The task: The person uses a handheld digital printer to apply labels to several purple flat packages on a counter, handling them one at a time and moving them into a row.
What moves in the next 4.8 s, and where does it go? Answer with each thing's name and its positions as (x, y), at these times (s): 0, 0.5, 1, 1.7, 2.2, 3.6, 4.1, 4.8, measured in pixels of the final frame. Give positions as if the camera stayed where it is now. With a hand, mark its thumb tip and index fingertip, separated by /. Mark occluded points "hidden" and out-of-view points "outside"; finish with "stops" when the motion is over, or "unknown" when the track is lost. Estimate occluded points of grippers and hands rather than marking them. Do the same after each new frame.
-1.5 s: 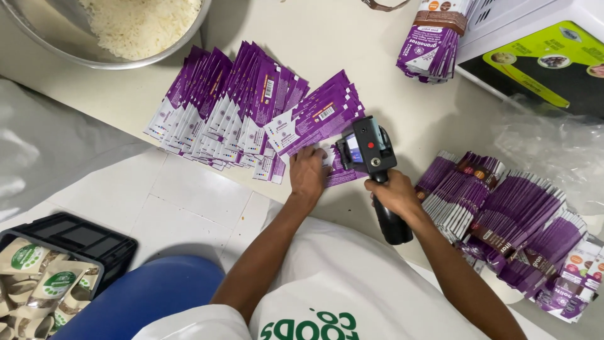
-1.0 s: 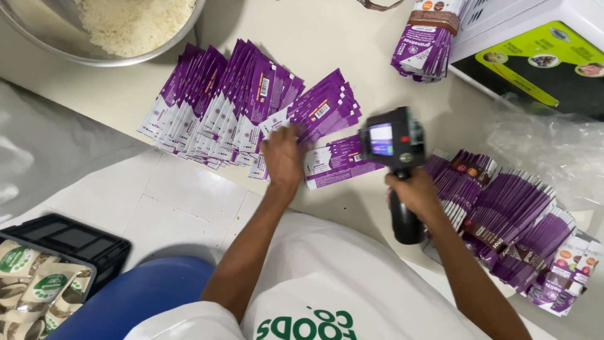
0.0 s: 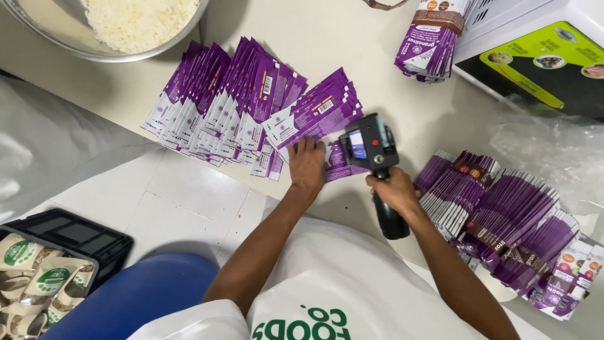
black handheld printer: (376, 159) (417, 154) (379, 160) (418, 150) (375, 153) (400, 158) (365, 158) (366, 156)
purple flat package: (342, 158) (345, 157) (318, 118) hidden hidden hidden hidden hidden
purple flat package: hidden hidden (340, 161) (344, 152) (310, 112) hidden hidden hidden
fanned bunch of purple packages: (313, 110) (313, 110) (313, 110) (313, 110) (313, 110) (248, 97) stops
purple flat package: hidden hidden hidden hidden hidden (340, 159) (335, 164) (315, 113)
left hand: (321, 164)/(320, 151) (320, 164)/(320, 154) (322, 163)/(322, 150) (322, 162)/(319, 153) (325, 161)/(324, 148) (274, 102)/(270, 71) (324, 164)/(319, 151) (328, 164)/(325, 151)
right hand: (366, 179)/(374, 181) (395, 178)/(396, 185) (367, 181)/(375, 185) (395, 175)/(399, 179) (366, 176)/(373, 177) (385, 180)/(387, 187) (356, 180)/(363, 186) (357, 180)/(365, 183)

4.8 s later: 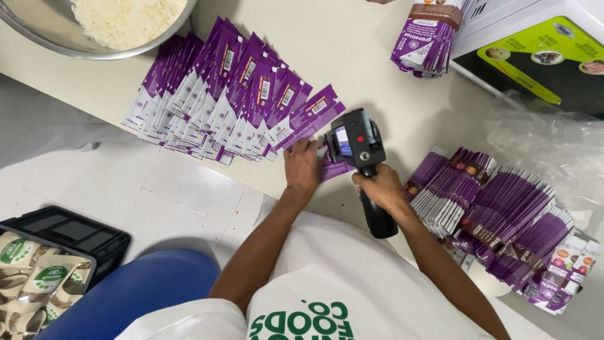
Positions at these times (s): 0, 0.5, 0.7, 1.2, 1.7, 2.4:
black handheld printer: (362, 154) (414, 146) (384, 152) (405, 146) (374, 151) (372, 154)
purple flat package: (330, 162) (334, 140) (293, 103) stops
purple flat package: hidden (343, 160) (336, 157) (333, 140) (304, 115) hidden
purple flat package: hidden hidden hidden (344, 160) (336, 156) (301, 117)
left hand: (325, 161)/(321, 148) (309, 151)/(306, 145) (320, 153)/(312, 139) (311, 146)/(307, 141) (318, 160)/(316, 152) (321, 161)/(316, 153)
right hand: (353, 178)/(361, 181) (386, 172)/(395, 173) (369, 175)/(376, 179) (385, 167)/(391, 173) (367, 173)/(375, 175) (368, 176)/(369, 175)

